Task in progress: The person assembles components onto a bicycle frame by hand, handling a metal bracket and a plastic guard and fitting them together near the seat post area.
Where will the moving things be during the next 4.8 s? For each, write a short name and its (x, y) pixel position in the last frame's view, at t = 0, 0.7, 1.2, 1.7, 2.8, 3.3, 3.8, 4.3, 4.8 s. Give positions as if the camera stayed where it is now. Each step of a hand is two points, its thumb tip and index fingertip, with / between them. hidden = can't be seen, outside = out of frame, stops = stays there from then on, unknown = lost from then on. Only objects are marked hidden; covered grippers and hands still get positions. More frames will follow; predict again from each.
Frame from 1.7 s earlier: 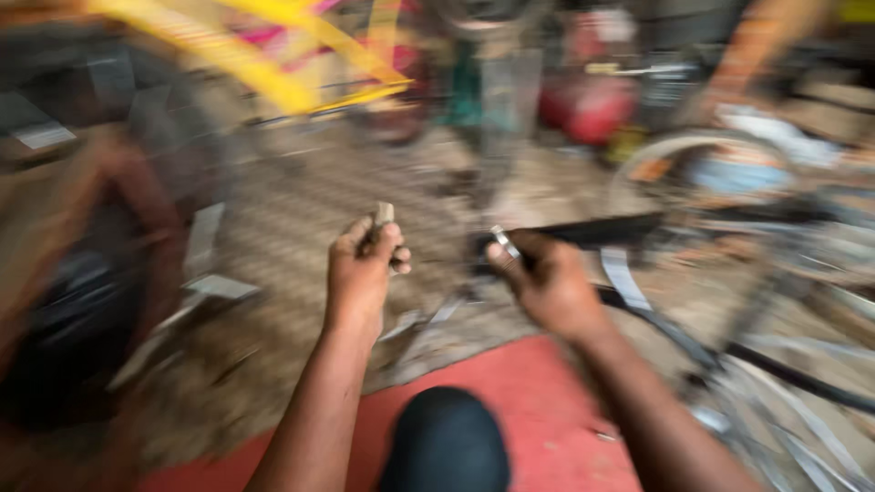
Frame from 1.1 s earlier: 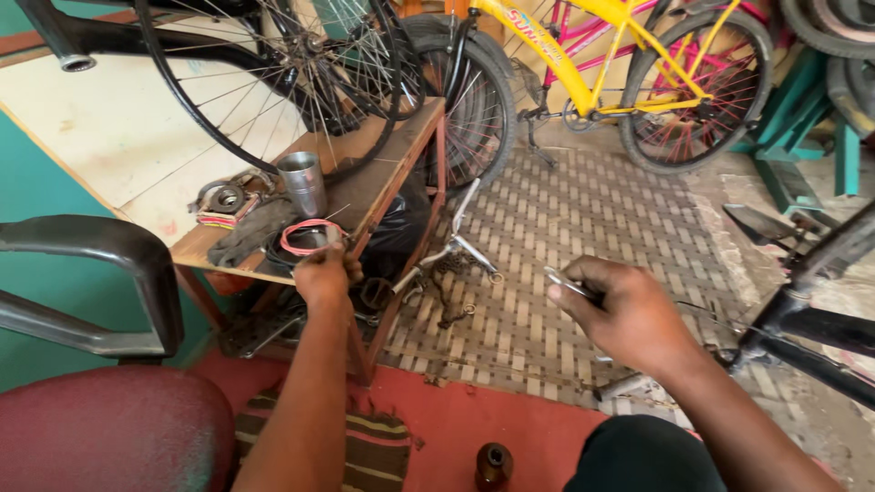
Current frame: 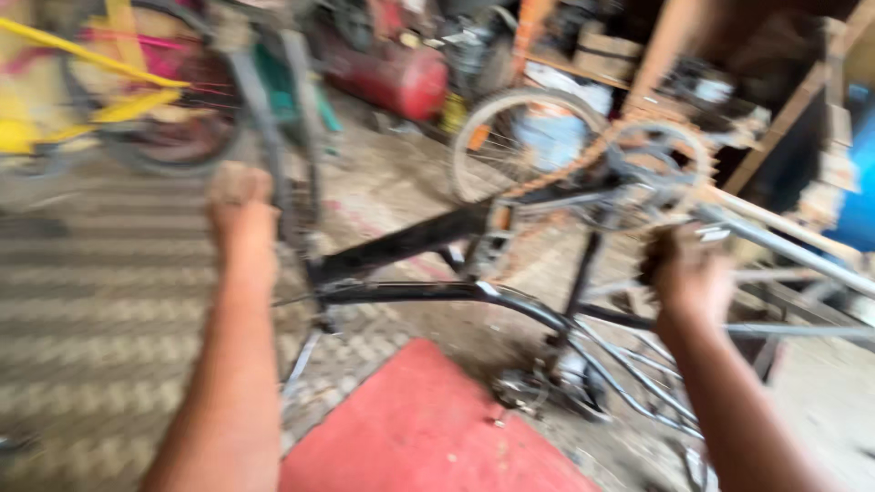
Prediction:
black bicycle frame: (465, 230) (507, 216) (526, 217) (670, 254) (651, 258) (610, 250) (588, 239) (585, 231) (592, 238)
small metal wrench: (708, 236) (604, 263) hidden hidden (517, 282) (471, 269) (469, 268) (469, 264) (477, 262)
metal brake caliper with pads: hidden hidden hidden hidden (437, 232) (431, 207) (426, 195) stops
right hand: (678, 223)/(662, 239) (574, 264)/(612, 255) (622, 256)/(643, 262) (856, 287)/(834, 289) (518, 289)/(523, 294) (478, 274)/(474, 268) (469, 264)/(462, 263) (474, 272)/(476, 265) (484, 261)/(480, 257)

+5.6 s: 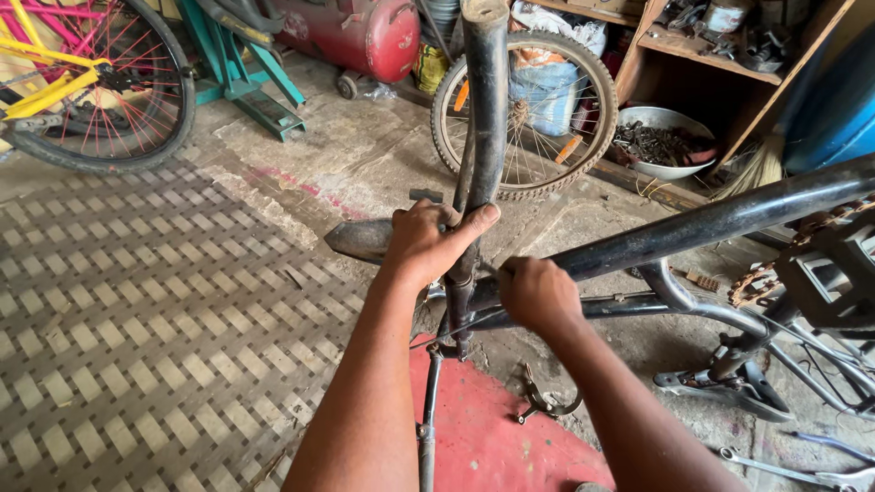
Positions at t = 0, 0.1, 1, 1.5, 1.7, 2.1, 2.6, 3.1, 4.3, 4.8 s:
small metal wrench: (495, 269) (492, 268) (486, 291) (482, 271) (479, 283) (489, 268) (486, 259) (494, 271) (495, 283) (490, 251)
right hand: (503, 271)/(504, 281) (507, 264)/(506, 273) (491, 298)/(498, 307) (494, 278)/(502, 296) (484, 302)/(490, 307) (496, 272)/(502, 280) (492, 265)/(507, 276) (503, 279)/(503, 283) (509, 294)/(519, 297) (495, 241)/(494, 250)

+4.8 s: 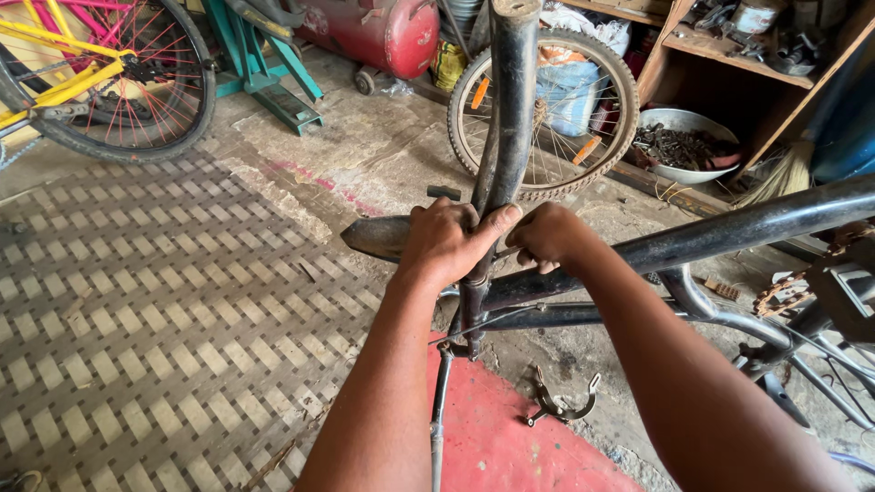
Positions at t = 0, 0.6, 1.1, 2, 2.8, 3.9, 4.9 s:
small metal wrench: (506, 253) (518, 277) (511, 250) (510, 258) (502, 277) (518, 247) (501, 277)
right hand: (512, 243)/(510, 252) (530, 293)/(543, 300) (515, 236)/(523, 254) (521, 250)/(529, 258) (520, 303)/(529, 300) (536, 217)/(539, 236) (524, 304)/(530, 304)

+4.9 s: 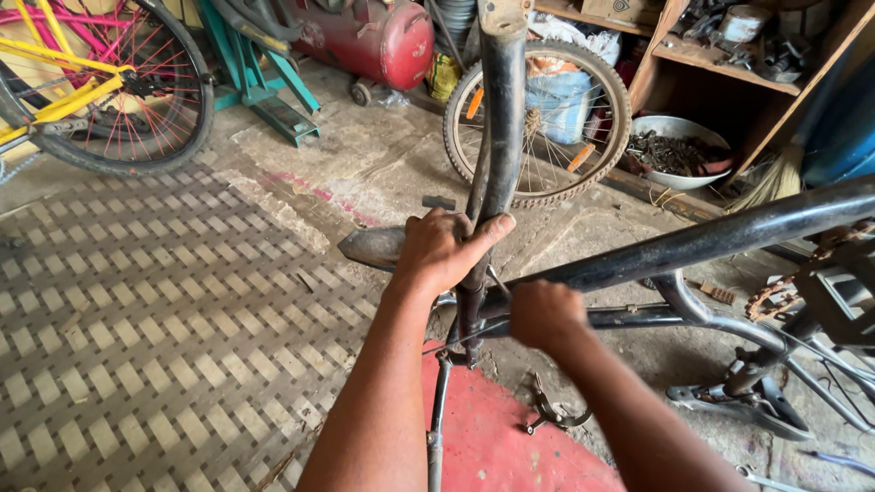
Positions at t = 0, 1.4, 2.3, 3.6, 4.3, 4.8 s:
small metal wrench: (499, 283) (512, 261) stops
metal brake caliper with pads: (437, 205) (437, 205) (450, 233) stops
left hand: (511, 226)/(468, 244) (509, 230)/(468, 245) (452, 246)/(445, 234) (449, 228)/(439, 219) stops
right hand: (522, 309)/(528, 309) (497, 260)/(492, 276) stops

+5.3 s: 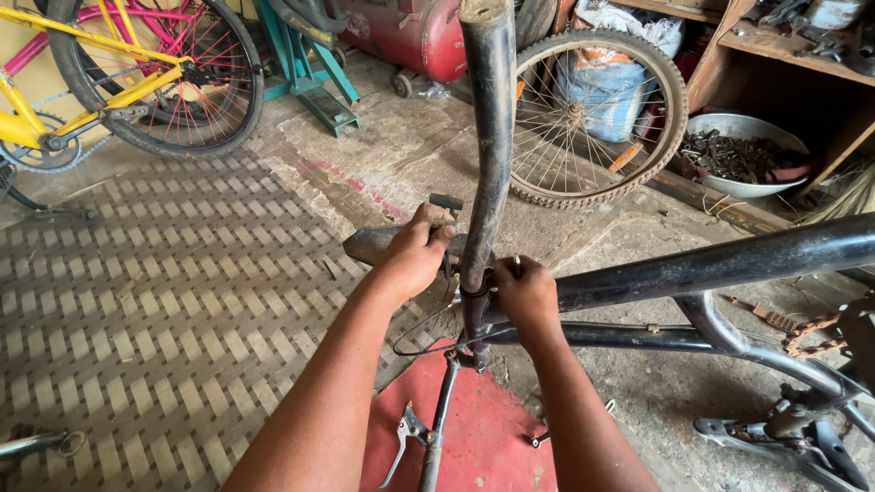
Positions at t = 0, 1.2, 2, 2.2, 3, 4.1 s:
short black plastic mudguard: (381, 246) (382, 246) (383, 246) (385, 247) (405, 249) (412, 243)
metal brake caliper with pads: (446, 230) (446, 231) (449, 231) (449, 232) (444, 250) (418, 250)
left hand: (450, 226)/(445, 215) (451, 228)/(451, 223) (454, 228)/(450, 222) (454, 228)/(451, 223) (443, 283)/(452, 285) (425, 258)/(442, 251)

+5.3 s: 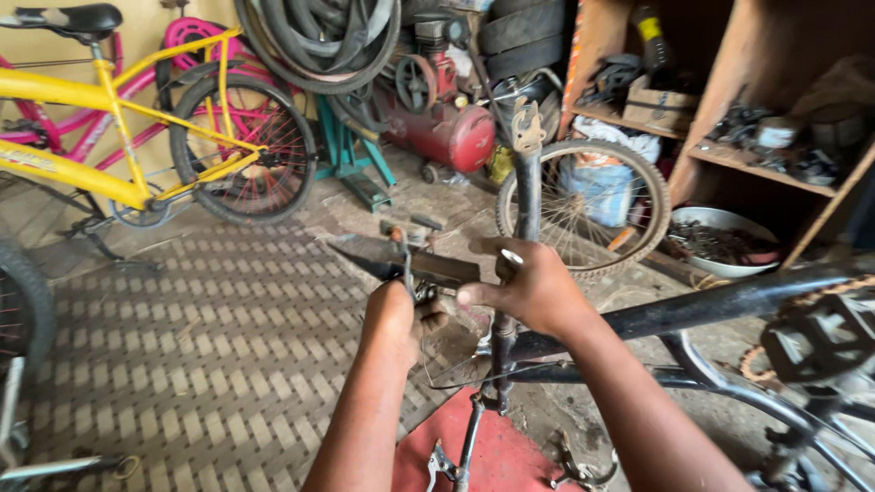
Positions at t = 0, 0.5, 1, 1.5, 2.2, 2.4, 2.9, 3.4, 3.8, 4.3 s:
small metal wrench: (511, 258) (532, 265) (533, 259) (530, 263) (522, 263) (528, 260) (550, 255) (534, 265) (538, 255) (549, 255)
short black plastic mudguard: (417, 264) (427, 252) (424, 246) (435, 233) (444, 231) (446, 230) (456, 246) (447, 265) (448, 256) (449, 243)
metal brake caliper with pads: (409, 262) (430, 246) (431, 243) (438, 247) (441, 248) (445, 250) (458, 256) (442, 283) (449, 270) (468, 258)
left hand: (408, 280)/(423, 281) (427, 269)/(444, 271) (425, 268)/(443, 267) (399, 242)/(430, 234) (425, 254)/(431, 237) (435, 255)/(441, 242) (405, 242)/(399, 222) (359, 246)/(385, 231) (366, 260)/(395, 250) (451, 255)/(431, 218)
right hand: (467, 293)/(481, 249) (496, 265)/(507, 259) (498, 253)/(511, 248) (481, 298)/(495, 255) (473, 297)/(505, 257) (478, 292)/(508, 251) (501, 290)/(521, 257) (486, 314)/(515, 246) (491, 303)/(520, 243) (500, 288)/(518, 256)

